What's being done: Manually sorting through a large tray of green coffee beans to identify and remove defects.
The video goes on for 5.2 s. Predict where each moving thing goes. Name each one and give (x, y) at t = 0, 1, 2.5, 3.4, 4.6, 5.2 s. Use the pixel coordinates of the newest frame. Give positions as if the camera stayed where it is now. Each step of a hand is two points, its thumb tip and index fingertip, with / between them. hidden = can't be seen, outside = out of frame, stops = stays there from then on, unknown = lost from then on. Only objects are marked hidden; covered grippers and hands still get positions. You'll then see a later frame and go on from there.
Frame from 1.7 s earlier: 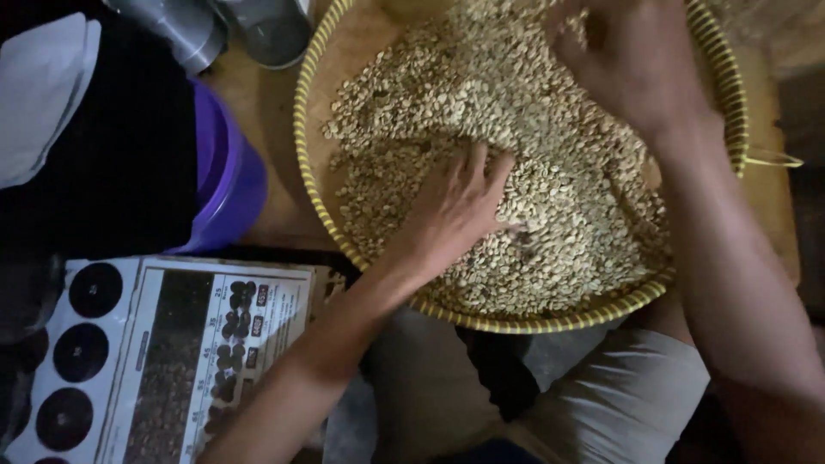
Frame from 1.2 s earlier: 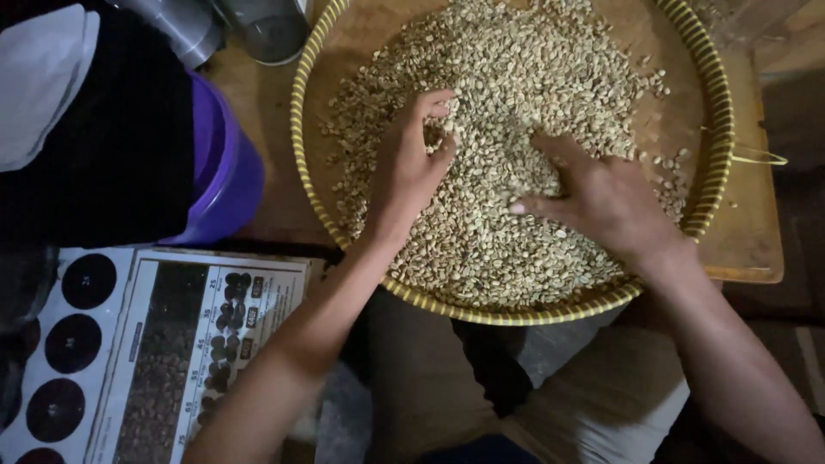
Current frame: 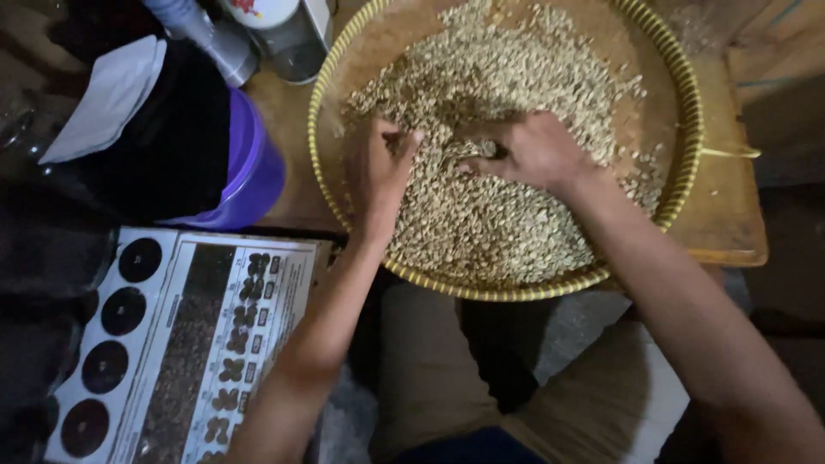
pile of green coffee beans: (496, 144) (484, 145) (473, 138) stops
left hand: (419, 129)/(396, 131) (455, 69)/(483, 84) (428, 97)/(432, 105) (461, 157)/(464, 147) (458, 170)/(460, 162) (460, 171)/(463, 163)
right hand: (472, 165)/(469, 145) (557, 84)/(549, 57) (442, 83)/(446, 84) (463, 86)/(460, 84) (461, 88)/(462, 83) (464, 93)/(460, 90)

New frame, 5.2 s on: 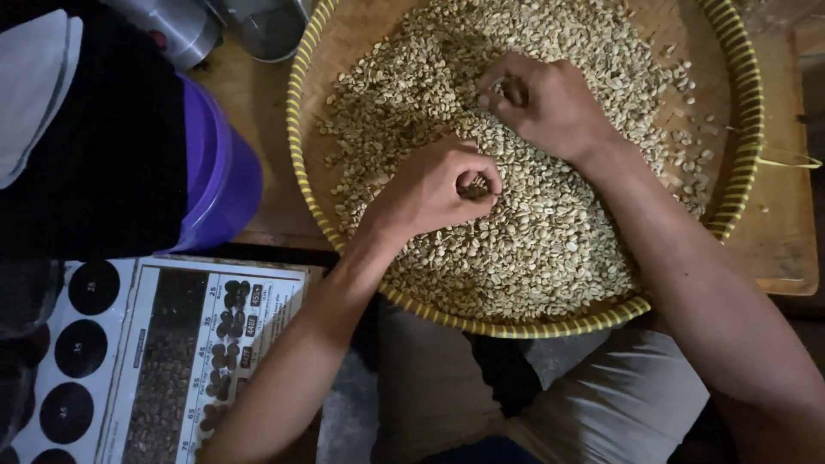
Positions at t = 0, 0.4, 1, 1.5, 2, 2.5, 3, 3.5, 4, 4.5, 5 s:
pile of green coffee beans: (505, 161) (505, 161) (505, 161) (502, 164) (499, 158) (499, 158) (499, 158) (499, 158) (499, 158) (506, 144) (500, 151)
left hand: (488, 199)/(493, 191) (477, 147)/(471, 145) (471, 144)/(465, 132) (506, 212)/(504, 165) (483, 150)/(475, 136) (451, 124)/(439, 113) (463, 126)/(444, 112) (452, 123)/(441, 115) (449, 108)/(441, 111) (412, 80)/(426, 84) (371, 70)/(380, 74)
right hand: (493, 96)/(488, 92) (483, 97)/(491, 100) (488, 122)/(491, 140) (537, 71)/(547, 110) (560, 55)/(579, 72) (570, 33)/(565, 43) (605, 8)/outside (510, 112)/(524, 114) (509, 98)/(523, 83) (456, 237)/(444, 184) (508, 88)/(506, 57)

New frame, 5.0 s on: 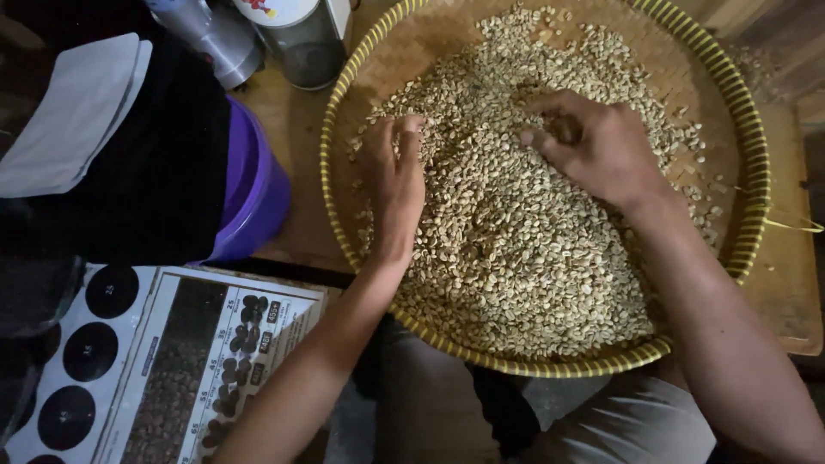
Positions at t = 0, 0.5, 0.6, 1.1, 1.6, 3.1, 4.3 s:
left hand: (413, 110)/(416, 113) (533, 173)/(544, 151) (607, 239)/(585, 191) (514, 145)/(557, 123) (520, 158)/(512, 122) (487, 130)/(500, 109) (463, 184)/(467, 170)
right hand: (533, 135)/(532, 108) (558, 83)/(576, 58) (572, 78)/(590, 54) (595, 94)/(602, 70) (582, 101)/(583, 79) (519, 186)/(514, 184) (549, 112)/(567, 153)

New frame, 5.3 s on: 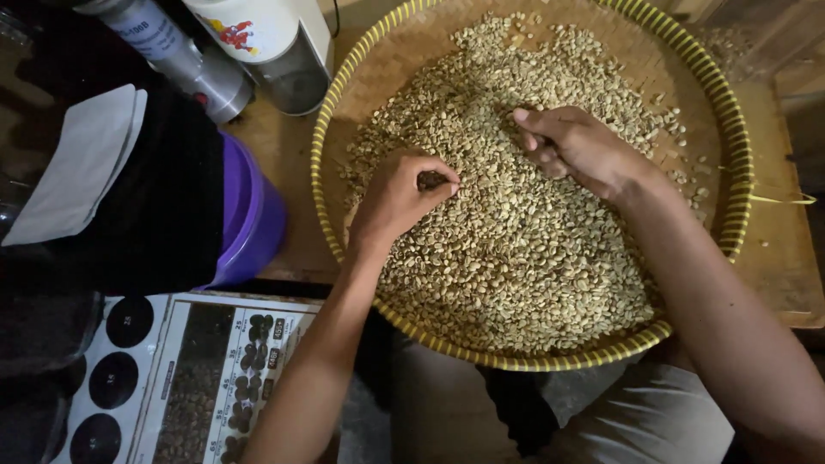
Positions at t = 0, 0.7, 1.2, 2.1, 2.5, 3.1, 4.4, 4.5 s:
left hand: (452, 190)/(456, 183) (453, 186)/(455, 177) (473, 181)/(462, 155) (460, 177)/(464, 169) (460, 179)/(464, 171) (459, 177)/(463, 171) (470, 181)/(471, 178) (480, 191)/(485, 183)
right hand: (522, 114)/(530, 151) (523, 113)/(516, 145) (509, 117)/(490, 123) (496, 220)/(486, 198) (486, 224)/(481, 197) (501, 211)/(481, 186) (515, 136)/(531, 170) (523, 121)/(510, 154)

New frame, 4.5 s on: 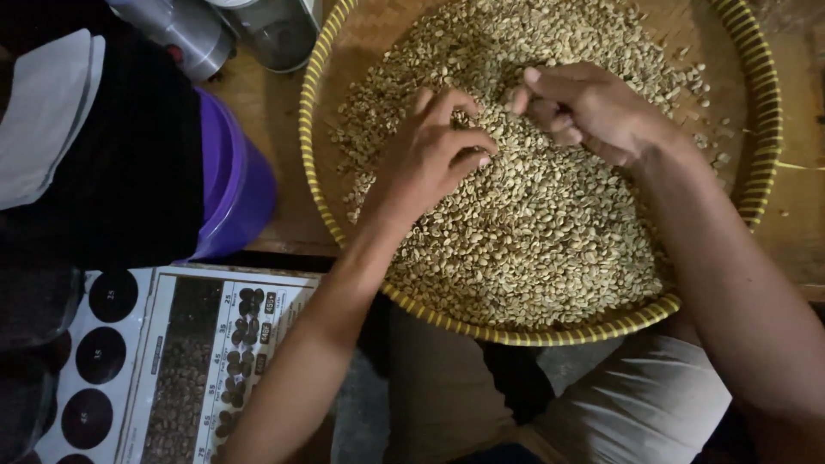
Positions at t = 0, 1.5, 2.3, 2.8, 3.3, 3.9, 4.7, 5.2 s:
small handful of defective coffee beans: hidden hidden (620, 46) (633, 54) (631, 50) (615, 59) (677, 36) (692, 41)
left hand: (481, 153)/(487, 145) (443, 99)/(441, 85) (465, 122)/(458, 107) (466, 128)/(464, 112) (454, 97)/(459, 75) (458, 102)/(454, 85) (451, 114)/(424, 82) (457, 117)/(430, 82)
right hand: (531, 71)/(515, 111) (553, 57)/(545, 79) outside outside (646, 3)/outside (606, 34)/outside outside outside

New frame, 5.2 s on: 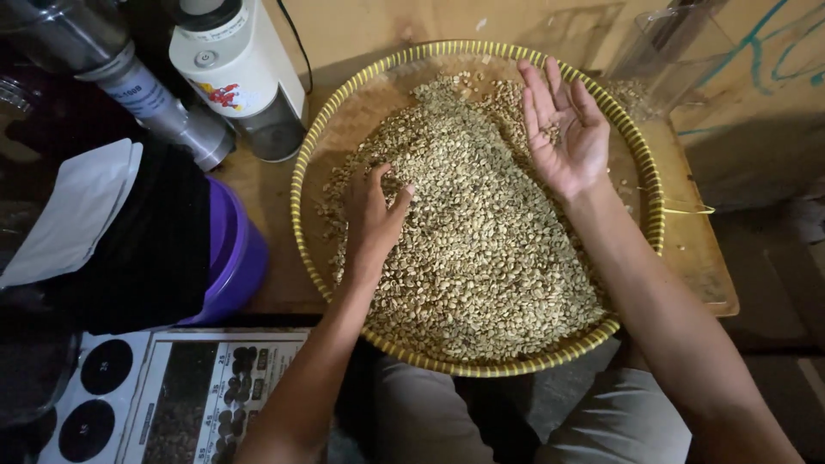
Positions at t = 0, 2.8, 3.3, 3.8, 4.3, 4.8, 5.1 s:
left hand: (412, 189)/(391, 166) (425, 197)/(394, 159) (411, 177)/(385, 156) (390, 170)/(380, 163) (419, 179)/(392, 162) (406, 358)/(391, 224) (438, 329)/(416, 204)
right hand: (579, 79)/(555, 63) outside (491, 140)/(495, 101) (410, 271)/(406, 223) (499, 259)/(491, 197) (558, 343)/(528, 211) (504, 318)/(483, 193)

